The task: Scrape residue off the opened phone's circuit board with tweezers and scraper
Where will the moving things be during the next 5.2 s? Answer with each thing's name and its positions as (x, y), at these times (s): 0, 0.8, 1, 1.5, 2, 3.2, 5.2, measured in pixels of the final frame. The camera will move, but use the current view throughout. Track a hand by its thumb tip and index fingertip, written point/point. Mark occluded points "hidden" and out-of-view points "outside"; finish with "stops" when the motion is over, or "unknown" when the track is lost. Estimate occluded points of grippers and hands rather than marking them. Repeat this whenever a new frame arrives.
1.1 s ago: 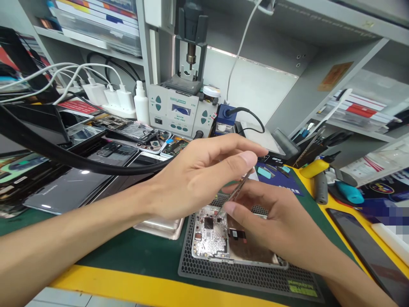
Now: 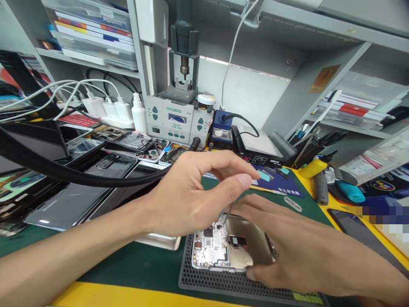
opened silver phone frame: (233, 244) (232, 237) (233, 233) (234, 228) (223, 233) (225, 236) (225, 236)
left hand: (252, 180)/(258, 183) (251, 178)/(255, 181) (251, 179)/(255, 180) (257, 180)/(256, 185) (249, 180)/(245, 190) (235, 172)/(238, 191) (238, 160)/(230, 196)
right hand: (256, 271)/(226, 221) (253, 260)/(232, 230) (255, 259)/(226, 221) (258, 252)/(229, 220) (252, 247)/(214, 213) (264, 192)/(269, 194) unknown

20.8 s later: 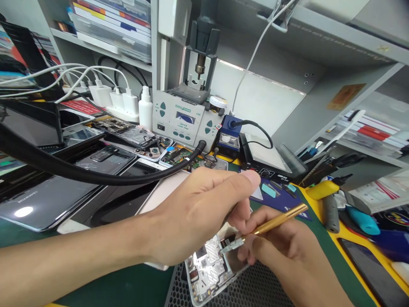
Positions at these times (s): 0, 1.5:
right hand: (242, 238)/(245, 240) (234, 235)/(239, 249)

